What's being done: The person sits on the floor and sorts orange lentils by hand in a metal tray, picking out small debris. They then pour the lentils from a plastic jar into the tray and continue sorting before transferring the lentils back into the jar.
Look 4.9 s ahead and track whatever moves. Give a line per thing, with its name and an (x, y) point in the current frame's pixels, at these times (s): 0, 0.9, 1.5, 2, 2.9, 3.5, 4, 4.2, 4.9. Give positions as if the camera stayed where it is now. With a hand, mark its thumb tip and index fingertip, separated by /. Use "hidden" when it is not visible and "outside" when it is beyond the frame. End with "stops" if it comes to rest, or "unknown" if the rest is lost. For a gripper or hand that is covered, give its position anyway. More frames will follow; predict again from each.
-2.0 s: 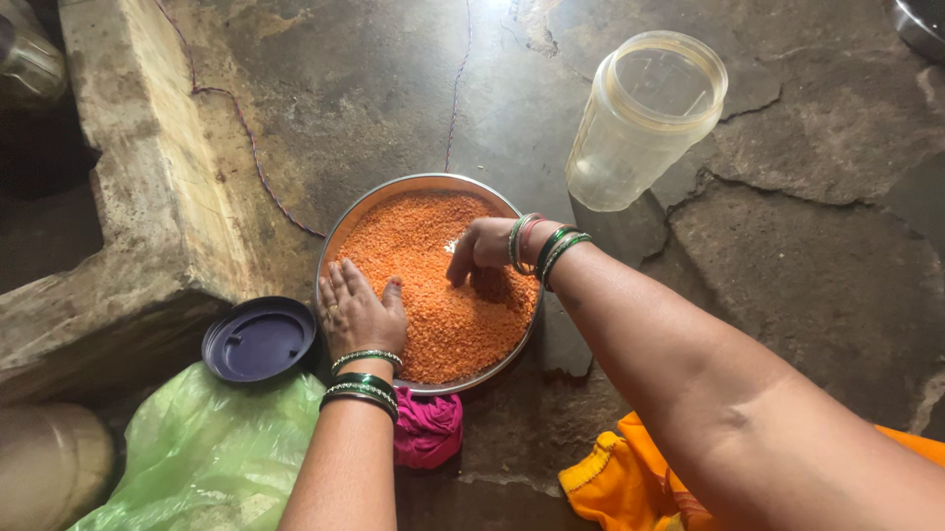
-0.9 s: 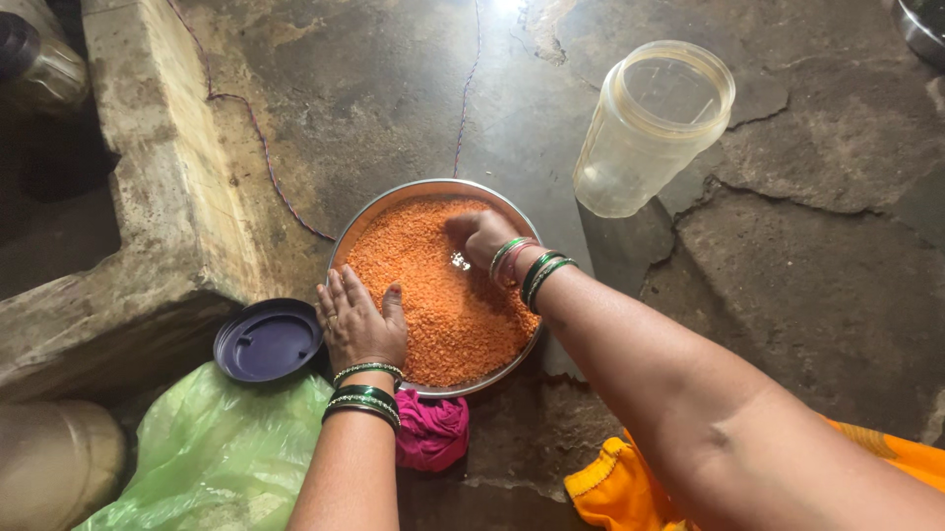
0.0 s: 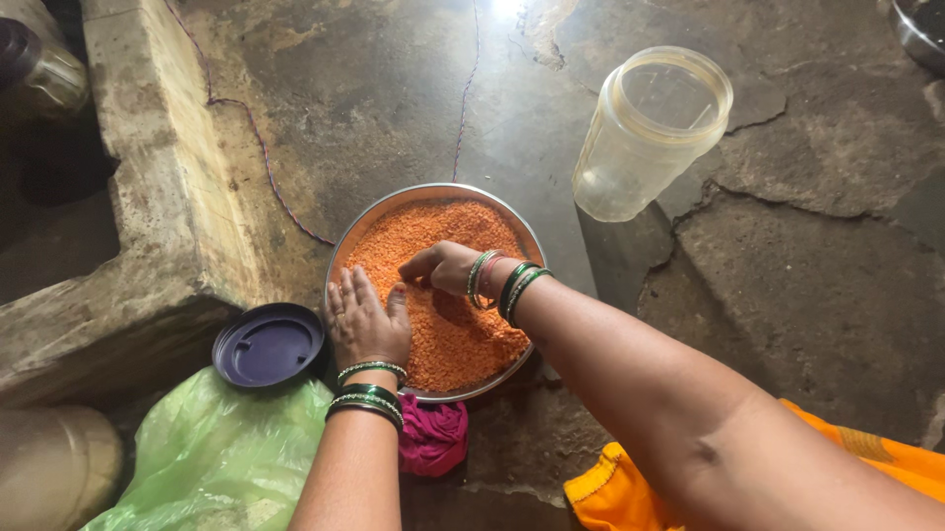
left hand: (398, 284)/(351, 266) (399, 278)/(348, 260) (400, 276)/(348, 257) (400, 277)/(350, 258) (402, 276)/(351, 256) (399, 267)/(347, 246) (396, 261)/(342, 242) (396, 261)/(341, 242) (392, 266)/(337, 250)
right hand: (442, 281)/(404, 275) (466, 263)/(429, 262) (493, 223)/(465, 209) (500, 252)/(468, 255) (453, 269)/(437, 267) (438, 264)/(443, 259) (435, 255)/(444, 261) (436, 254)/(440, 258) (447, 236)/(440, 247)

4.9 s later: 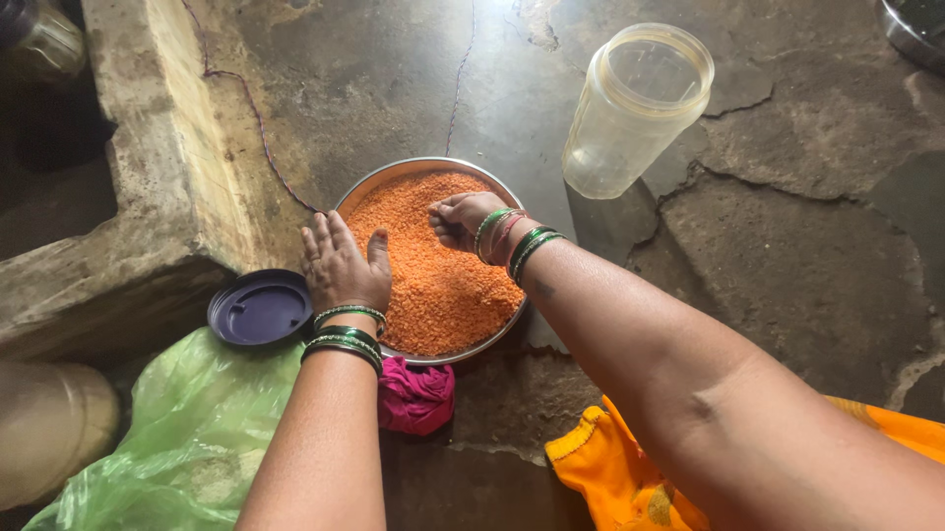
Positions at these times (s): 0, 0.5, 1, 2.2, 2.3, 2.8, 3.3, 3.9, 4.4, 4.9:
right hand: (437, 202)/(429, 213) (436, 199)/(439, 203) (448, 194)/(456, 199) (433, 238)/(433, 241) (437, 232)/(438, 234) (439, 213)/(440, 221) (442, 211)/(443, 219) (465, 245)/(438, 247) (449, 254)/(417, 258) (432, 234)/(402, 218)

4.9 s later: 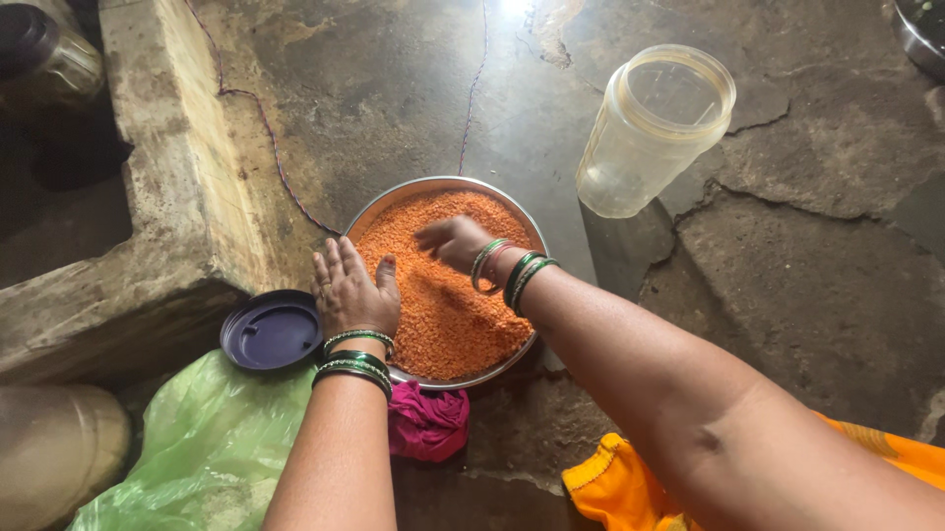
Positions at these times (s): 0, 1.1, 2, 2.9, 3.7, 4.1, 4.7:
orange lentils: (442, 285) (437, 286) (439, 287) (442, 286) (443, 278) (441, 283) (430, 267)
left hand: (388, 255)/(336, 236) (388, 261)/(341, 237) (388, 262)/(343, 239) (397, 259)/(348, 234) (391, 257)/(341, 235) (395, 253)/(345, 231) (316, 197)/(337, 207)
right hand: (443, 251)/(414, 235) (462, 268)/(426, 271) (476, 235)/(453, 220) (480, 224)/(461, 205) (427, 269)/(402, 255) (457, 217)/(441, 188) (496, 132)/(456, 148)

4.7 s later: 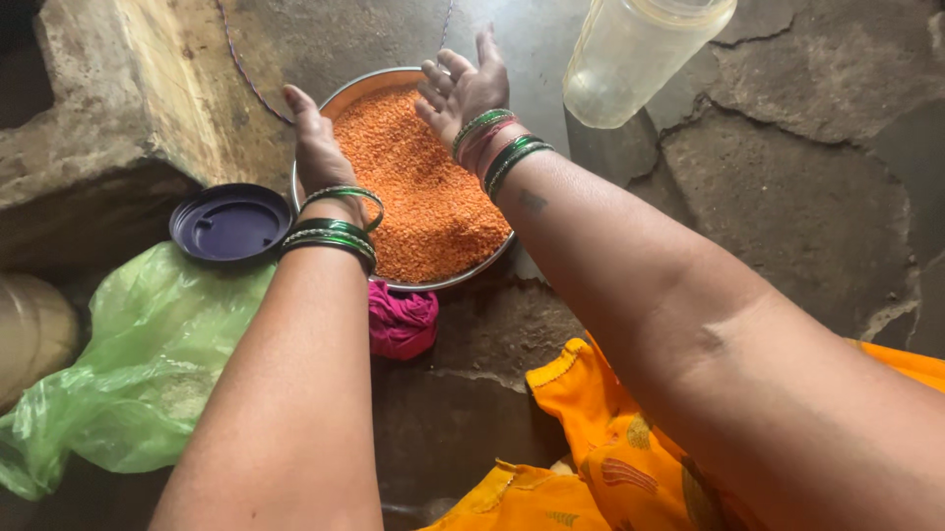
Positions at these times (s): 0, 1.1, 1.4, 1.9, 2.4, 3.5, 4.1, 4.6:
left hand: (282, 89)/(308, 109) (344, 105)/(342, 111) (384, 152)/(345, 120) (400, 156)/(348, 110) (396, 159)/(334, 100) (395, 164)/(333, 120) (389, 168)/(331, 123) (388, 169)/(330, 128)
right hand: (491, 29)/(444, 50) (424, 114)/(413, 94) (453, 158)/(420, 163) (454, 178)/(422, 179) (429, 157)/(397, 142) (411, 160)/(418, 106) (430, 163)/(395, 162) (451, 158)/(420, 150)

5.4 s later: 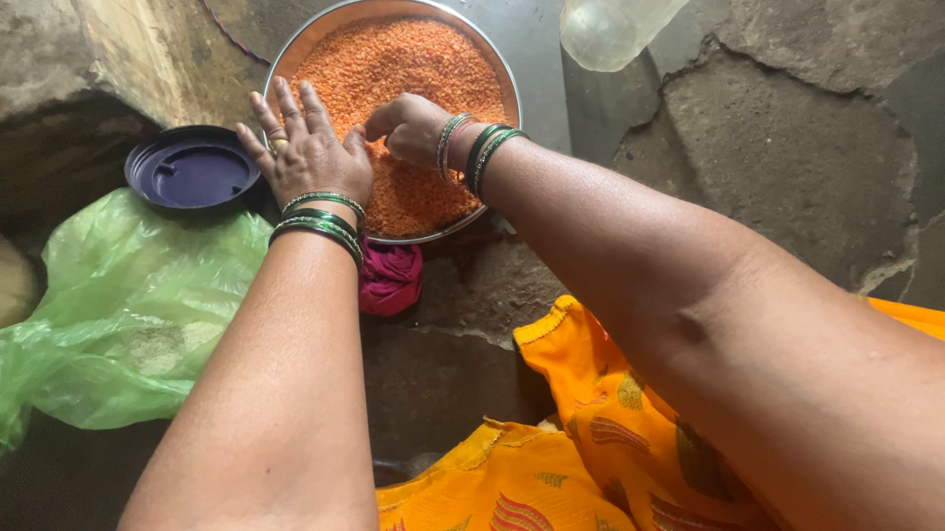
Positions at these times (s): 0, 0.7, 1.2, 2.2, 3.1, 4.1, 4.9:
right hand: (399, 141)/(360, 135) (411, 100)/(375, 59) (378, 154)/(356, 154) (418, 60)/(401, 49) (425, 88)/(399, 71) (454, 94)/(409, 79) (427, 138)/(388, 141)

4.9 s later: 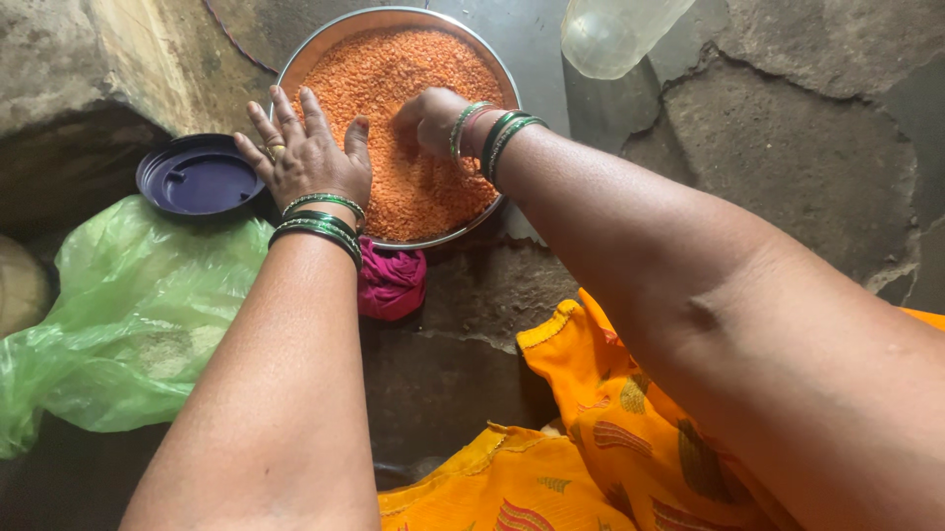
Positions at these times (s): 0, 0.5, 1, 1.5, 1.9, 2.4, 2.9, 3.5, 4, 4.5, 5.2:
right hand: (430, 139)/(391, 143) (412, 117)/(374, 108) (407, 165)/(363, 168) (431, 97)/(395, 72) (398, 146)/(360, 147) (408, 156)/(360, 141) (401, 126)/(361, 110) (392, 155)/(355, 153) (394, 162)/(355, 159) (393, 154)/(356, 148) (412, 164)/(369, 166)

